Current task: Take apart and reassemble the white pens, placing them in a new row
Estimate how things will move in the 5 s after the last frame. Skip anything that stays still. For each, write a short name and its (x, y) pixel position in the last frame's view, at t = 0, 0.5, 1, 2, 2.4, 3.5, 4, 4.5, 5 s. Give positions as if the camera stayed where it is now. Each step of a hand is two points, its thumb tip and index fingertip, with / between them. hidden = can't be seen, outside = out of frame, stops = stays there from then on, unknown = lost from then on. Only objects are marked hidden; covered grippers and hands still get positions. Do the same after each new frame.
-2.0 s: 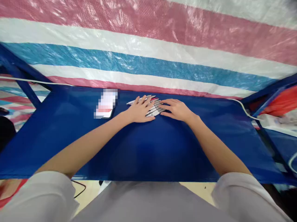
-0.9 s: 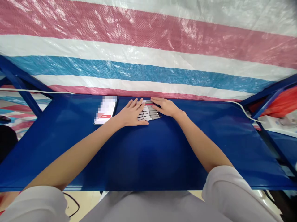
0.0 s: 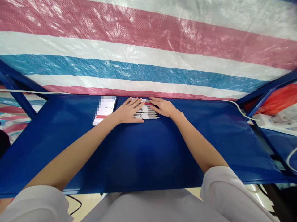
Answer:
white pen barrel: hidden hidden (140, 121) (140, 121) (145, 120) (144, 122) (146, 135) (147, 132) (150, 133)
left hand: (143, 121)/(145, 102) (143, 120)/(144, 104) (137, 127)/(136, 115) (140, 130)/(141, 120) (143, 123)/(147, 119) (140, 121)/(141, 121) (149, 128)/(152, 125) (153, 128)/(153, 124) (154, 130)/(154, 131)
right hand: (151, 107)/(148, 100) (153, 108)/(149, 101) (160, 124)/(160, 115) (160, 125)/(163, 116) (160, 125)/(163, 116) (161, 125)/(161, 117) (159, 115)/(157, 112) (160, 111)/(160, 111) (160, 112)/(161, 113)

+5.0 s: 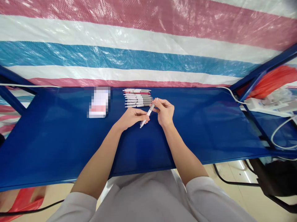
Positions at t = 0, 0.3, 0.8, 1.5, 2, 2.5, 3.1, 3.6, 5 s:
white pen barrel: (145, 119) (145, 121) (143, 115) (143, 110) (142, 116) (143, 117) (143, 116) (143, 117) (144, 110)
left hand: (149, 117)/(149, 119) (150, 118)/(150, 122) (148, 114)/(149, 113) (148, 114)/(147, 111) (148, 114)/(151, 115) (149, 115)/(150, 116) (149, 115)/(149, 113) (149, 116)/(152, 116) (148, 114)/(148, 112)

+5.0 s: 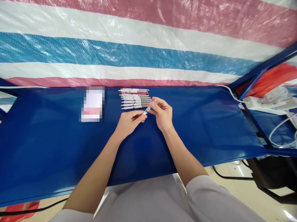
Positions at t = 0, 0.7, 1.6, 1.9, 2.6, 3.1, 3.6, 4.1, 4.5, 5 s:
white pen barrel: (143, 114) (142, 115) (140, 127) (140, 127) (133, 117) (134, 116) (137, 118) (138, 112) (140, 112) (141, 111)
grey pen grip section: (150, 106) (150, 106) (154, 103) (166, 96) (147, 108) (147, 108) (148, 109) hidden hidden hidden
black ink refill: hidden hidden (148, 116) (147, 115) (132, 101) (134, 100) (137, 103) (144, 105) stops
left hand: (147, 116)/(147, 115) (146, 117)/(145, 112) (147, 121)/(148, 116) (147, 121)/(148, 117) (135, 111)/(136, 105) (136, 111)/(137, 105) (139, 113)/(139, 107) (142, 112)/(143, 106) (143, 112)/(143, 106) (144, 112)/(144, 109)
right hand: (151, 104)/(153, 99) (150, 104)/(152, 100) (157, 101)/(157, 94) (170, 94)/(172, 87) (149, 112)/(144, 110) (150, 109)/(145, 110) (149, 106)/(144, 101) (151, 103)/(151, 98) (148, 103)/(148, 99) (147, 105)/(147, 99)

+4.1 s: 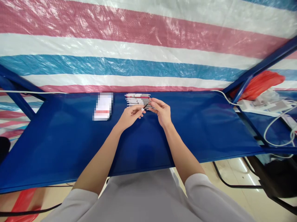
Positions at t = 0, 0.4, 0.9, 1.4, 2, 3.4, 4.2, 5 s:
white pen barrel: (141, 111) (143, 111) (144, 111) (144, 112) (136, 109) (136, 109) (137, 111) (135, 109)
left hand: (145, 111)/(146, 107) (145, 111)/(145, 106) (146, 111)/(146, 109) (146, 113)/(147, 110) (137, 106)/(134, 104) (138, 108)/(135, 105) (141, 112)/(141, 110) (137, 107)/(134, 102)
right hand: (152, 103)/(152, 100) (150, 103)/(150, 101) (149, 105)/(149, 100) (156, 99)/(156, 96) (153, 100)/(151, 98) (150, 102)/(151, 101) stops

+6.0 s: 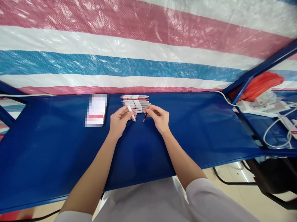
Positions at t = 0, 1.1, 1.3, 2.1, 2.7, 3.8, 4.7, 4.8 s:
white pen barrel: (132, 113) (138, 115) (138, 117) (140, 119) (139, 117) (136, 115) stops
black ink refill: (146, 115) (149, 112) (152, 110) (145, 113) (145, 113) (142, 108) stops
left hand: (134, 111)/(132, 106) (140, 118)/(141, 112) (141, 119)/(142, 113) (141, 121)/(144, 115) (140, 120)/(142, 115) (137, 117)/(138, 112) stops
right hand: (147, 110)/(147, 107) (155, 104)/(154, 100) (160, 103)/(159, 99) (148, 109)/(150, 109) (147, 109)/(149, 110) (154, 113)/(150, 113) (153, 115)/(148, 114) (153, 116)/(147, 114)

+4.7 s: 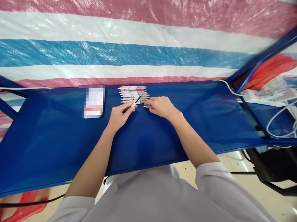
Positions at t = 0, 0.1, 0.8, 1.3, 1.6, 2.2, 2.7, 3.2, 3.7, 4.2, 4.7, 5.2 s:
white pen barrel: (133, 106) (133, 106) (130, 105) (131, 106) (132, 107) (134, 109) (134, 109) (135, 109) (134, 112) (137, 110) (138, 112) (138, 116)
grey pen grip section: (147, 106) (146, 106) (146, 96) (149, 94) (153, 90) (154, 91) (152, 92) (145, 96) (142, 98) (146, 97) (146, 98) (147, 102)
left hand: (134, 108)/(136, 103) (134, 107)/(136, 103) (134, 107)/(134, 102) (133, 108)/(134, 104) (134, 109)/(136, 105) (135, 111)/(137, 106) (136, 111)/(139, 107) (138, 110)/(141, 111) (139, 111)/(141, 109) (142, 106)/(144, 108) (143, 108)/(145, 107) (143, 112)/(146, 114)
right hand: (150, 106)/(145, 105) (150, 107)/(144, 105) (145, 96)/(147, 92) (148, 92)/(151, 90) (154, 89)/(156, 86) (156, 89)/(158, 86) (152, 90)/(155, 87) (145, 94)/(147, 89) (142, 96)/(143, 92) (147, 94)/(149, 91) (146, 94)/(148, 93) (149, 96)/(151, 97)

